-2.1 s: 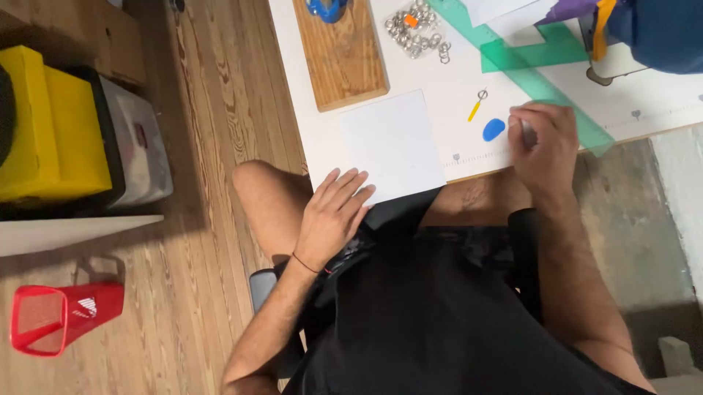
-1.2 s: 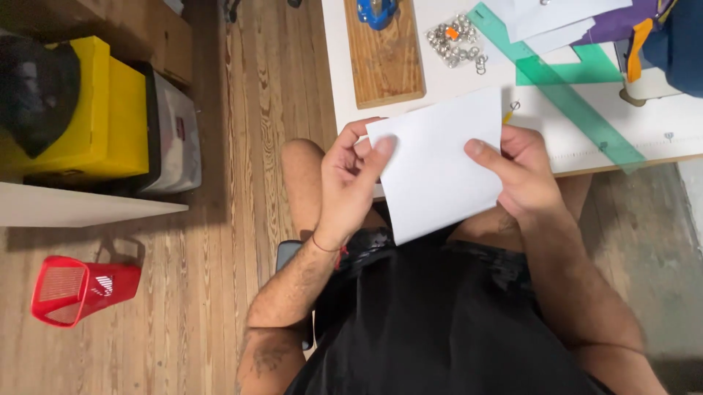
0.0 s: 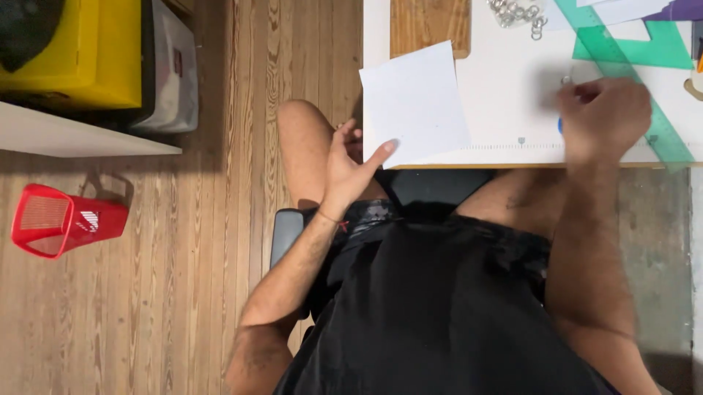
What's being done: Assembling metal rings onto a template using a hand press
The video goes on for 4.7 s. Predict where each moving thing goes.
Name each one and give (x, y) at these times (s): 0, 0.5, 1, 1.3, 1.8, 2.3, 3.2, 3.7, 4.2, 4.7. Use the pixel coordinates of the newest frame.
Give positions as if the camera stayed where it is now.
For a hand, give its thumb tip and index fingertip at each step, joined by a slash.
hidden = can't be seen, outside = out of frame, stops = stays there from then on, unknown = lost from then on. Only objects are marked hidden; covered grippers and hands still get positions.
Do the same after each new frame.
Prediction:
white square paper template: (414, 105) (372, 113) (357, 115) (357, 119) (355, 121) (358, 123) (358, 123) (342, 135) (346, 140) (343, 144)
yellow seam ripper: (489, 102) (442, 107) (378, 128) (376, 135) (379, 138) (377, 137) (373, 136) (364, 124) (366, 138) (367, 143)
left hand: (389, 145)/(354, 122) (351, 154)/(346, 149) (354, 155)/(344, 148) (352, 152)/(348, 146) (343, 151)/(344, 152) (348, 152)/(343, 148) (345, 154)/(346, 151) (364, 141)/(353, 133) (361, 140)/(351, 138) (359, 138)/(348, 139)
right hand: (569, 90)/(571, 99) (432, 114)/(430, 99) (375, 128)/(367, 125) (374, 142)/(369, 133) (378, 140)/(373, 135) (376, 141)/(370, 136) (372, 143)/(369, 131) (367, 128)/(361, 117) (367, 131)/(363, 119) (367, 133)/(364, 124)

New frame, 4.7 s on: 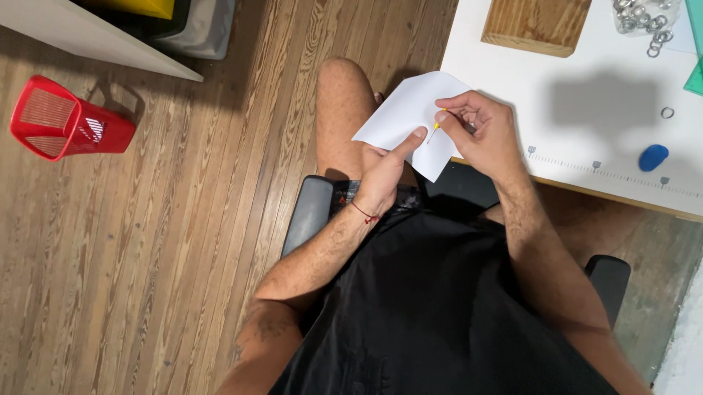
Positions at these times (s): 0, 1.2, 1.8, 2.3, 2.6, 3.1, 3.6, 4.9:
white square paper template: (414, 121) (417, 117) (426, 114) (427, 112) (429, 112) (427, 110) (428, 110) (430, 91)
yellow seam ripper: (437, 125) (438, 124) (459, 127) (455, 129) (454, 128) (452, 128) (450, 127) (432, 108)
left hand: (439, 119)/(417, 115) (437, 124)/(420, 116) (430, 133)/(414, 119) (432, 131)/(416, 115) (434, 127)/(420, 118) (445, 128)/(425, 114) (446, 131)/(425, 115) (407, 119)/(402, 95)
right hand: (439, 114)/(439, 103) (442, 112)/(440, 99) (465, 127)/(476, 121) (458, 131)/(469, 125) (459, 132)/(469, 124) (455, 130)/(464, 122) (452, 129)/(460, 122) (434, 96)/(432, 99)

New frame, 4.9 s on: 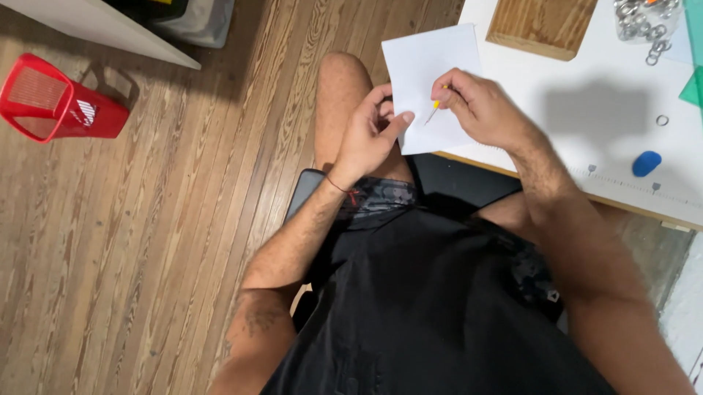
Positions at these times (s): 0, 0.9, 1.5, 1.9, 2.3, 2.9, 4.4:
white square paper template: (435, 88) (437, 88) (437, 88) (437, 88) (434, 90) (434, 91) (472, 151)
yellow seam ripper: (436, 105) (434, 100) (430, 104) (430, 106) (430, 107) (428, 108) (473, 108)
left hand: (411, 115)/(407, 91) (422, 130)/(408, 99) (418, 130)/(403, 98) (419, 129)/(404, 99) (420, 130)/(407, 104) (421, 128)/(402, 102) (459, 130)/(456, 77)
right hand: (439, 93)/(437, 96) (434, 105)/(424, 102) (432, 98)/(423, 107) (433, 100)/(423, 107) (431, 100)/(421, 111) (430, 101)/(419, 112) (477, 97)/(467, 104)

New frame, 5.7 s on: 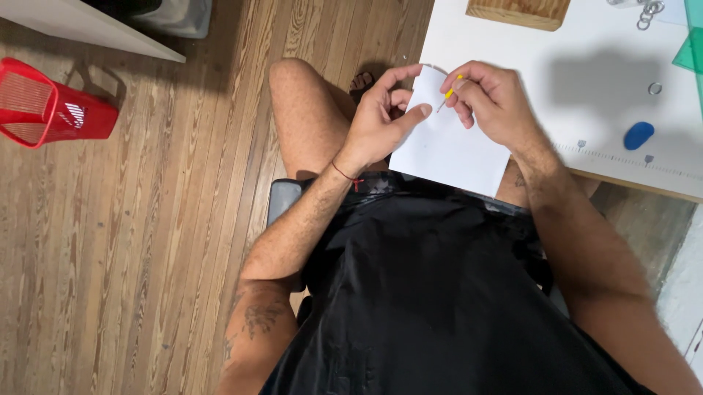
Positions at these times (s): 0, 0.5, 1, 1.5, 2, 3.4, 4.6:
white square paper template: (457, 132) (456, 132) (457, 132) (454, 113) (454, 108) (459, 108) (443, 83)
yellow seam ripper: (449, 93) (447, 94) (452, 91) (495, 50) (439, 101) (429, 108) (447, 99)
left hand: (429, 107)/(423, 69) (428, 107)/(422, 70) (428, 107)/(422, 69) (413, 127)/(404, 98) (410, 121)/(405, 104) (409, 123)/(406, 107) (405, 117)/(400, 109)
right hand: (459, 83)/(443, 91) (458, 85)/(441, 93) (463, 84)/(447, 90) (510, 41)/(495, 47) (447, 91)/(434, 101) (435, 94)/(422, 111) (460, 89)/(448, 91)

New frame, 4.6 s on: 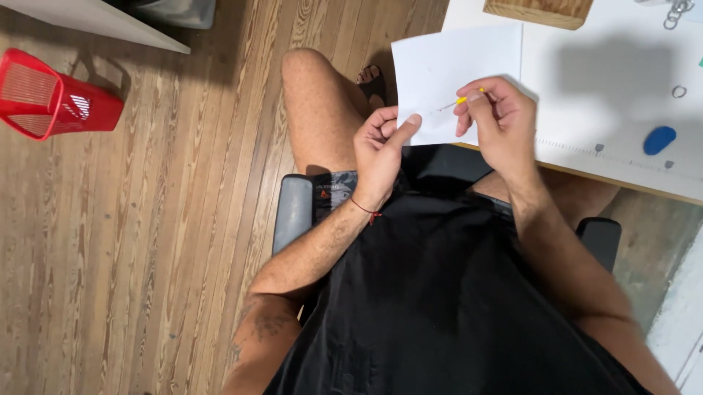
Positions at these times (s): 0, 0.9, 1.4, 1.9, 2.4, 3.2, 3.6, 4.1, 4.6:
white square paper template: (457, 83) (453, 87) (453, 89) (452, 88) (452, 86) (453, 87) (457, 96) (436, 112) (436, 112)
yellow seam ripper: (461, 100) (454, 106) (454, 109) (452, 110) (448, 111) (443, 115) (477, 110) (444, 59) (434, 71)
left hand: (417, 117)/(412, 110) (412, 122)/(408, 120) (407, 119)/(406, 122) (409, 118)/(408, 117) (403, 118)/(403, 122) (407, 117)/(407, 121) (406, 109)/(406, 101) (417, 66)/(411, 40) (410, 88)/(397, 58)
right hand: (475, 90)/(462, 92) (465, 100)/(457, 99) (464, 103)/(456, 102) (458, 104)/(451, 103) (459, 106)/(446, 104) (453, 110)/(441, 112) (485, 110)/(475, 102) (448, 51)/(438, 57) (434, 57)/(431, 68)

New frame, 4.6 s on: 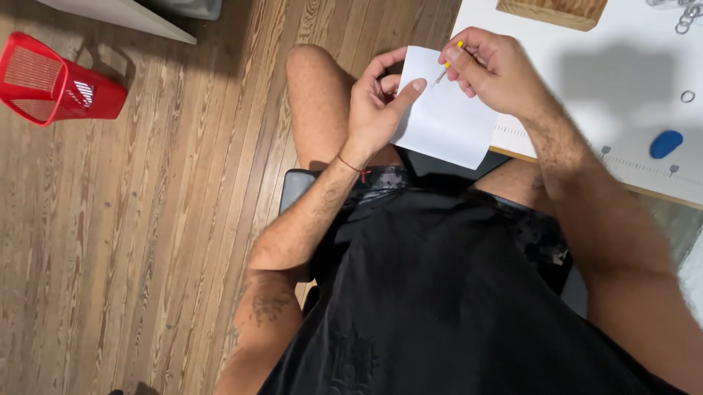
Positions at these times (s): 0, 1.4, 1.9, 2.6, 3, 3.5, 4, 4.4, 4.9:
white square paper template: (447, 108) (450, 109) (449, 110) (444, 111) (428, 112) (429, 112) (430, 116) (431, 119) (414, 123)
yellow seam ripper: (447, 66) (441, 74) (441, 74) (461, 69) (457, 72) (449, 76) (445, 82) (445, 85) (435, 79)
left hand: (422, 83)/(410, 52) (421, 84)/(411, 56) (424, 87)/(408, 56) (422, 99)/(407, 63) (440, 81)/(448, 57) (440, 82)/(445, 51) (442, 77)/(434, 54) (443, 81)/(437, 54) (421, 102)/(429, 59)
right hand: (448, 52)/(444, 63) (434, 71)/(433, 75) (441, 67)/(433, 75) (466, 55)/(455, 66) (459, 56)/(451, 72) (452, 61)/(442, 76) (447, 65)/(433, 85) (447, 68)/(435, 87) (439, 66)/(430, 83)

